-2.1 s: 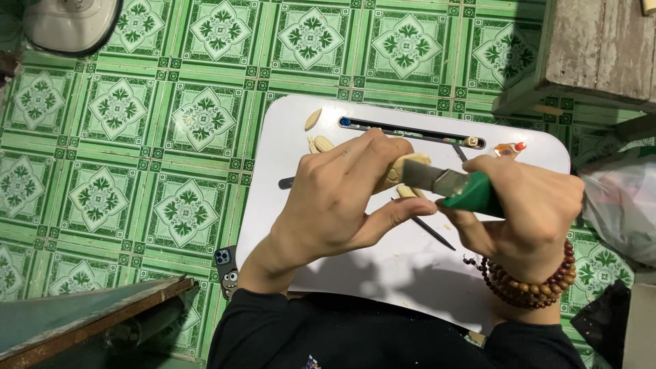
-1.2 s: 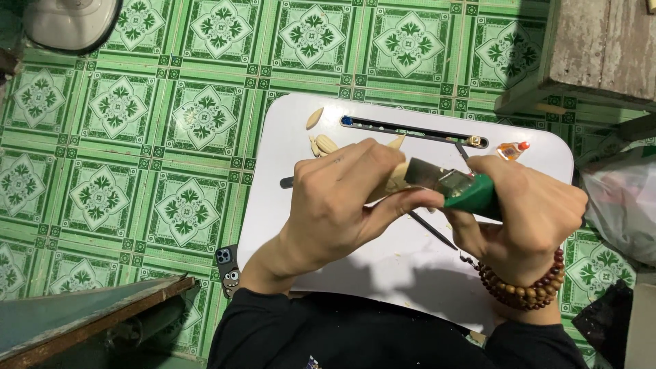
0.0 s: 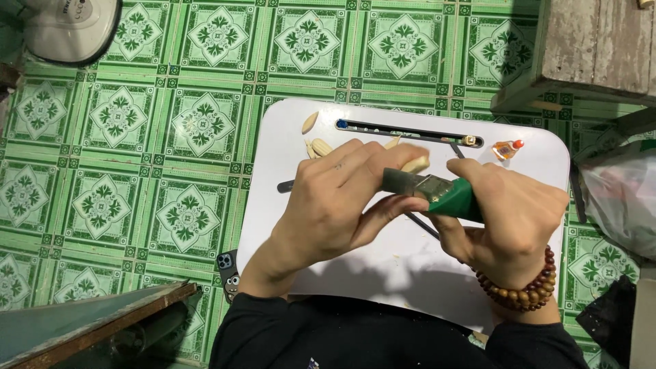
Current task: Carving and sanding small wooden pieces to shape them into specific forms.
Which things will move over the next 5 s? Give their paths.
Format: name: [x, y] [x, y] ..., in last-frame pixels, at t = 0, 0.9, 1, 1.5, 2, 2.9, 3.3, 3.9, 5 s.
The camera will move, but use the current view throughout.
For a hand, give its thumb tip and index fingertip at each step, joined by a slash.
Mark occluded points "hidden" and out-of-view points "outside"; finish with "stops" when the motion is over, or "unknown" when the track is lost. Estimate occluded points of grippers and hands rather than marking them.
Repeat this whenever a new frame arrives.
pale wooden carving: [402, 166] [362, 156] [345, 145] [373, 140] [376, 142] [380, 168] [375, 162] [370, 126] [379, 160]
green utility knife: [453, 197] [462, 195] [445, 237] [441, 352] [400, 300] [446, 187] [456, 172] [470, 136] [466, 190]
left hand: [422, 203]/[414, 153] [396, 174]/[378, 125] [379, 158]/[364, 119] [390, 163]/[389, 105] [395, 161]/[397, 112] [415, 201]/[399, 155] [414, 187]/[408, 135] [375, 156]/[385, 76] [406, 188]/[393, 121]
right hand: [438, 212]/[452, 168] [437, 202]/[485, 161] [443, 246]/[471, 238] [434, 329]/[445, 317] [415, 288]/[405, 276] [434, 204]/[449, 153] [444, 190]/[453, 141] [448, 139]/[465, 114] [486, 198]/[464, 159]

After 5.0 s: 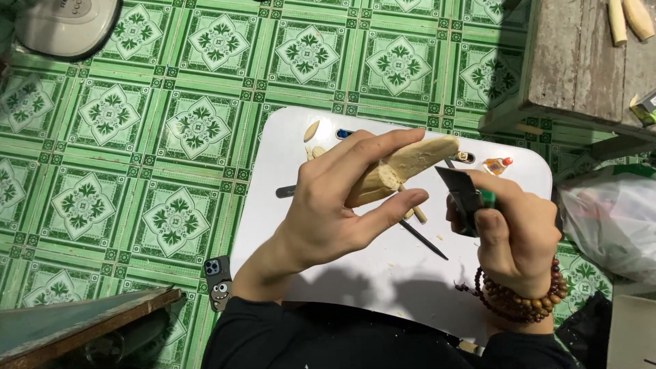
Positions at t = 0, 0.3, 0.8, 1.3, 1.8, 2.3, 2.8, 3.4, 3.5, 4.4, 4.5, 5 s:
pale wooden carving: [400, 169] [399, 174] [394, 180] [391, 178] [395, 177] [390, 185] [393, 176] [418, 174] [416, 176] [412, 185] [410, 182] [400, 169]
green utility knife: [472, 203] [483, 191] [486, 196] [470, 205] [456, 207] [461, 202] [486, 191] [450, 210] [447, 211] [484, 198] [507, 192] [489, 199]
left hand: [424, 197]/[416, 134] [413, 203]/[415, 136] [410, 209]/[423, 134] [407, 199]/[424, 140] [423, 212]/[421, 139] [431, 204]/[413, 153] [422, 195]/[414, 145] [408, 210]/[429, 138] [412, 212]/[429, 135] [435, 209]/[433, 149] [432, 211]/[424, 139] [413, 198]/[414, 115]
right hand: [491, 210]/[468, 174] [494, 212]/[470, 164] [505, 212]/[489, 173] [473, 227]/[474, 160] [452, 216]/[465, 168] [455, 221]/[478, 170] [475, 205]/[500, 151] [445, 217]/[456, 173] [445, 219]/[454, 176] [479, 203]/[515, 163] [492, 198]/[528, 155] [485, 218]/[497, 160]

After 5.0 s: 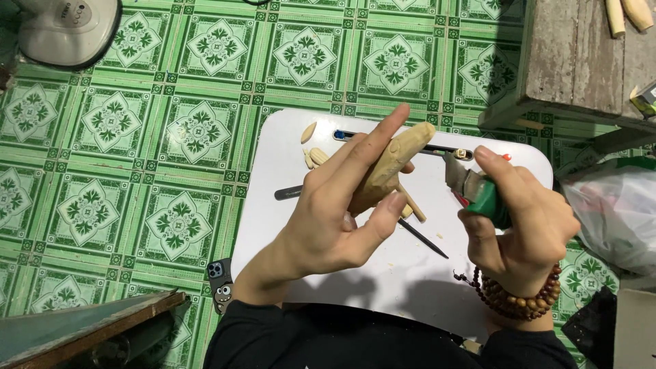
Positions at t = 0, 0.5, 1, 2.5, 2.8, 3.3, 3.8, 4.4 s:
pale wooden carving: [387, 167] [409, 168] [417, 174] [408, 178] [399, 186] [401, 188] [403, 185] [405, 183]
green utility knife: [481, 195] [439, 208] [440, 208] [434, 210] [439, 206] [443, 207] [435, 210] [429, 207]
left hand: [401, 196]/[399, 113] [421, 218]/[415, 123] [425, 219]/[425, 145] [420, 210]/[420, 146] [425, 208]/[419, 148] [431, 209]/[420, 151] [432, 220]/[420, 152] [434, 214]/[419, 153]
right hand: [477, 214]/[488, 155] [438, 219]/[445, 173] [428, 214]/[446, 177] [436, 221]/[427, 184] [440, 217]/[429, 185] [440, 219]/[436, 188] [439, 228]/[435, 198] [432, 222]/[430, 195]

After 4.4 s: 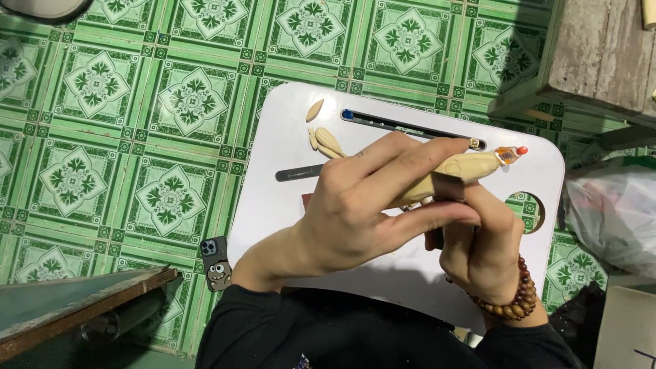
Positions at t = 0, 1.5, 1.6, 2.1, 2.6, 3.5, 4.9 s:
pale wooden carving: [436, 175] [438, 181] [436, 180] [442, 176] [443, 179] [438, 186] [450, 187]
green utility knife: [451, 201] [452, 202] [451, 202] [450, 205] [456, 204] [459, 205] [440, 211]
left hand: [465, 212]/[458, 143] [464, 216]/[458, 145] [465, 217]/[464, 146] [471, 231]/[463, 143] [459, 217]/[469, 147] [471, 222]/[460, 151] [469, 233]/[473, 153]
right hand: [454, 217]/[453, 188] [454, 217]/[455, 191] [454, 221]/[452, 194] [459, 230]/[455, 198] [453, 221]/[452, 195] [457, 226]/[455, 193] [450, 233]/[431, 200]

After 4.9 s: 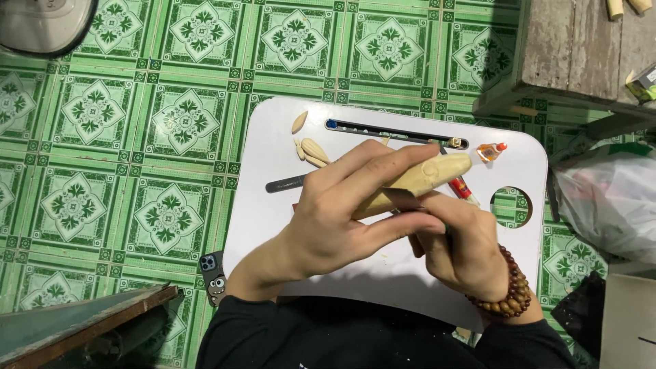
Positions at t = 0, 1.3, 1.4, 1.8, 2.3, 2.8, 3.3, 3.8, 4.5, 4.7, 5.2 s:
pale wooden carving: [412, 181] [404, 191] [403, 190] [399, 194] [397, 191] [408, 179] [407, 180] [400, 184] [403, 176] [403, 175] [410, 175]
green utility knife: [415, 207] [435, 206] [434, 205] [458, 201] [457, 203] [502, 192] [451, 198] [440, 199] [453, 206] [442, 206] [440, 204]
left hand: [434, 224]/[429, 148] [442, 224]/[419, 159] [441, 223]/[420, 157] [435, 231]/[418, 159] [431, 238]/[416, 158] [397, 204]/[406, 147] [414, 198]/[415, 152] [426, 204]/[409, 162] [426, 219]/[420, 138] [423, 216]/[419, 142] [422, 208]/[423, 146]
right hand: [425, 226]/[406, 197] [437, 226]/[438, 197] [436, 225]/[433, 196] [461, 218]/[449, 189] [457, 214]/[435, 202] [505, 208]/[516, 179] [451, 212]/[453, 184] [433, 210]/[436, 178] [456, 226]/[448, 172] [438, 213]/[442, 170] [435, 200]/[446, 169]

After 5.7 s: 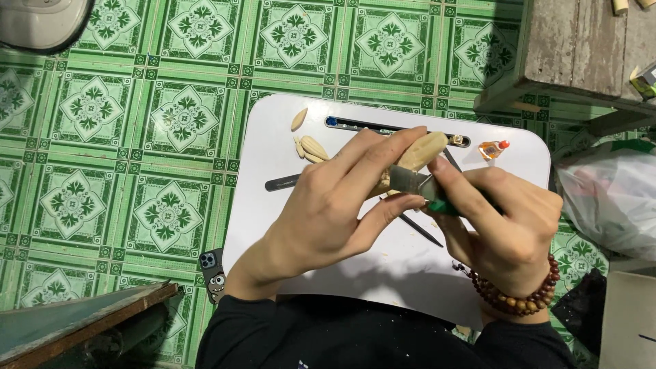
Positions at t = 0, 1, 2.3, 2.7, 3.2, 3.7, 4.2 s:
pale wooden carving: [408, 162] [402, 162] [401, 168] [401, 175] [412, 172] [407, 177] [411, 170]
green utility knife: [434, 195] [444, 191] [463, 185] [442, 203] [435, 198] stops
left hand: [421, 198]/[417, 131] [427, 192]/[407, 140] [426, 202]/[417, 135] [412, 209]/[419, 137] [426, 210]/[417, 153] [422, 216]/[418, 162] [425, 214]/[413, 149]
right hand: [429, 198]/[439, 160] [436, 198]/[447, 153] [446, 191]/[460, 144] [449, 213]/[440, 182] [436, 211]/[432, 187] [428, 214]/[418, 194] [434, 215]/[424, 191]

